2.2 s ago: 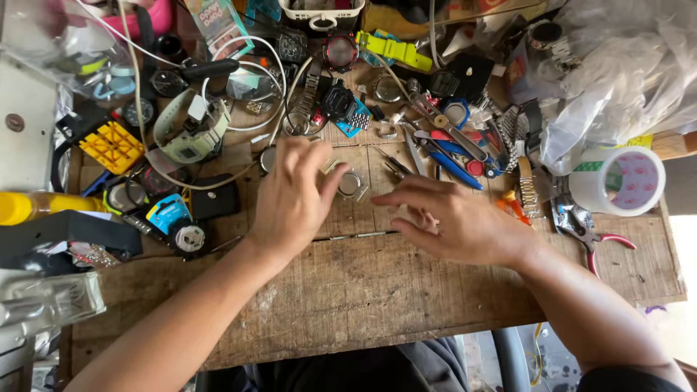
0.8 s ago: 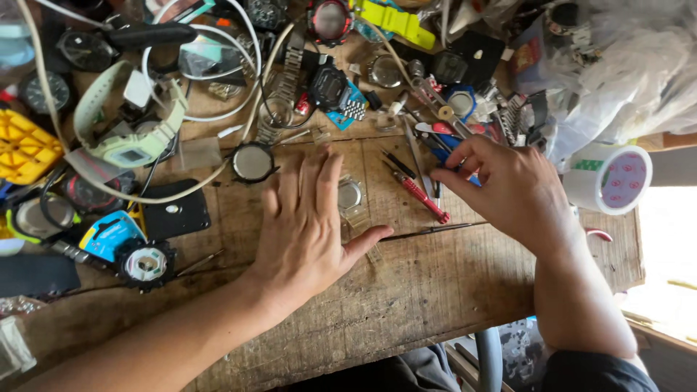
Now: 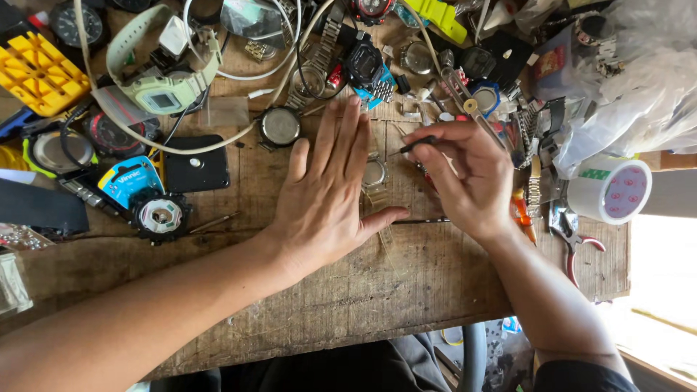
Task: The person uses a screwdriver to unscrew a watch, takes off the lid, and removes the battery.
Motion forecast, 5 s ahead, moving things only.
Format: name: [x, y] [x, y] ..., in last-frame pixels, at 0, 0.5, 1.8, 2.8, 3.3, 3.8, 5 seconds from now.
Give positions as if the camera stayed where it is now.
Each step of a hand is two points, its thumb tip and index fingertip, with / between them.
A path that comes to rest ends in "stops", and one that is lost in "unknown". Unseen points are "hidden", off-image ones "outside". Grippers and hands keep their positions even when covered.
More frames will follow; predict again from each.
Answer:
small black screwdriver: [416, 145] [407, 143] hidden hidden hidden hidden [396, 149]
right hand: [421, 148]/[422, 134] [412, 144]/[413, 134] [399, 150]/[400, 134] [392, 161]/[393, 138] [401, 155]/[402, 129] [405, 148]/[406, 127] [397, 154]/[400, 143]

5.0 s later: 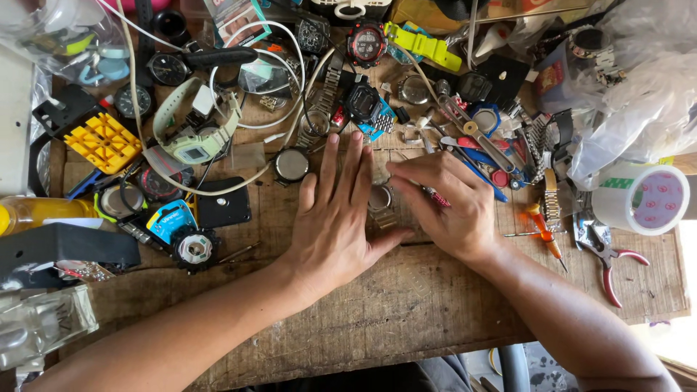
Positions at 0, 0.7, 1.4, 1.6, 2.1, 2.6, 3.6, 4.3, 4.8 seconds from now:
small black screwdriver: [391, 180] [397, 197] [395, 200] [395, 201] [394, 205] [396, 204] [400, 202] [396, 202] hidden
right hand: [392, 184]/[393, 174] [410, 193]/[401, 178] [406, 200]/[399, 190] [406, 201]/[397, 192] [403, 211]/[394, 191] [400, 208]/[403, 188] [404, 214]/[415, 192] [399, 226]/[415, 205] [407, 221]/[402, 203]

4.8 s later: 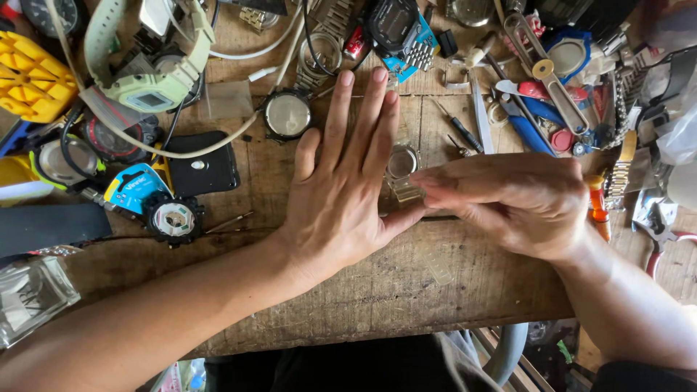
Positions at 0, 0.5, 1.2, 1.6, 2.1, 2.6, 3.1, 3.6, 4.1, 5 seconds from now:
right hand: [437, 206]/[435, 185] [444, 214]/[429, 198] [425, 214]/[434, 179] [436, 206]/[431, 188] [439, 200]/[443, 189] [433, 207]/[438, 194] [417, 217]/[428, 192] [423, 200]/[424, 188] [423, 200]/[430, 187] [446, 179]/[449, 149]

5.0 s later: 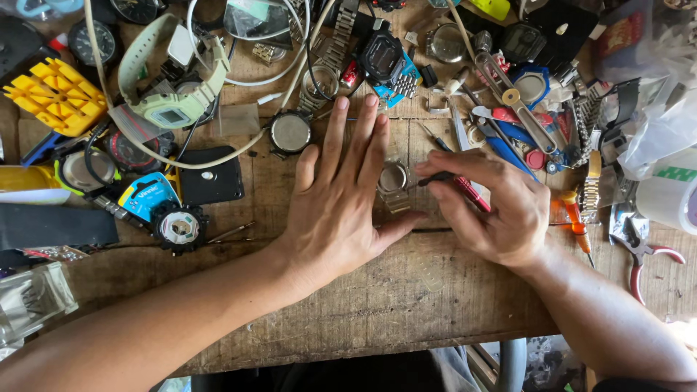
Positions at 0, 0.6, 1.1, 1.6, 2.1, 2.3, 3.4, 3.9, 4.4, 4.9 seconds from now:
small black screwdriver: [433, 179] [402, 193] [396, 194] [397, 198] [398, 202] [393, 207] hidden hidden hidden hidden
left hand: [432, 220]/[379, 116] [426, 220]/[380, 116] [416, 220]/[379, 116] [426, 217]/[379, 117] stops
right hand: [432, 184]/[432, 157] [406, 198]/[406, 178] [404, 199]/[405, 182] [397, 218]/[399, 194] [397, 221]/[419, 198] [392, 233]/[410, 210] [409, 204]/[401, 196] [403, 206]/[410, 187] [402, 211]/[401, 199] [397, 224]/[405, 200]

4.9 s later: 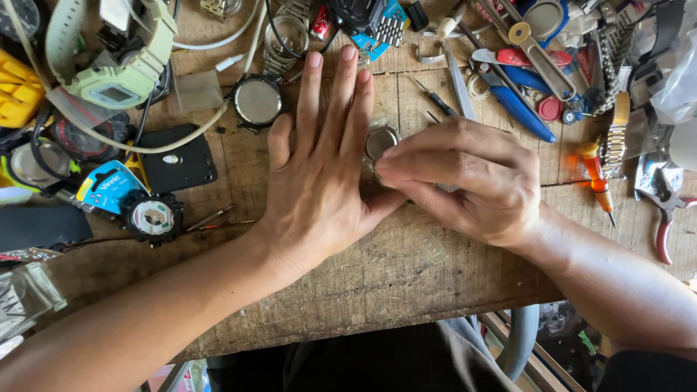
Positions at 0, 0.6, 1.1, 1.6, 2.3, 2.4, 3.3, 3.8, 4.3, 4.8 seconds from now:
small black screwdriver: hidden [390, 159] [383, 161] [404, 120] [384, 120] [380, 124] [386, 125] stops
right hand: [383, 196]/[390, 168] [395, 164]/[389, 133] [401, 158]/[380, 138] [408, 131]/[406, 104] [389, 122]/[386, 94] [383, 125]/[381, 108] [379, 138]/[397, 111] [379, 134]/[399, 110] [377, 136]/[396, 113] [374, 137]/[396, 115]

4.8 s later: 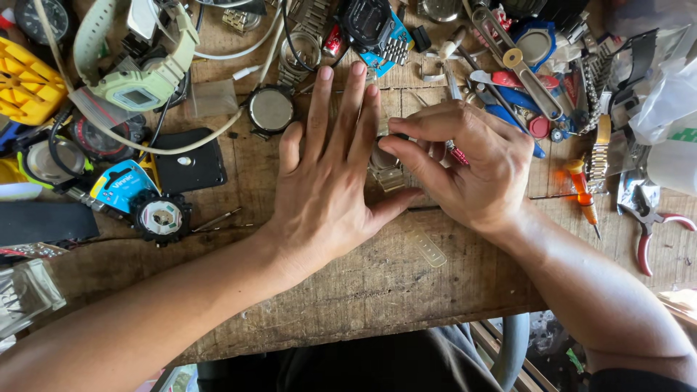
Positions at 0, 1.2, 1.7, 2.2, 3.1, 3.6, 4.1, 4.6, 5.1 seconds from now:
small black screwdriver: [396, 136] [399, 137] [396, 141] [387, 139] [379, 142] hidden hidden hidden hidden
left hand: [431, 194]/[371, 84] [432, 196]/[371, 85] [433, 195]/[371, 84] [430, 199]/[372, 80] [407, 187]/[372, 89] [427, 202]/[373, 86] [417, 195]/[376, 90] [423, 200]/[374, 90] [419, 195]/[379, 89]
right hand: [383, 147]/[404, 127] [382, 144]/[403, 126] [377, 148]/[406, 135] [382, 147]/[381, 130] [388, 144]/[388, 134] [378, 147]/[393, 129] [380, 140]/[364, 125] [381, 137]/[374, 124] [395, 141]/[375, 123]

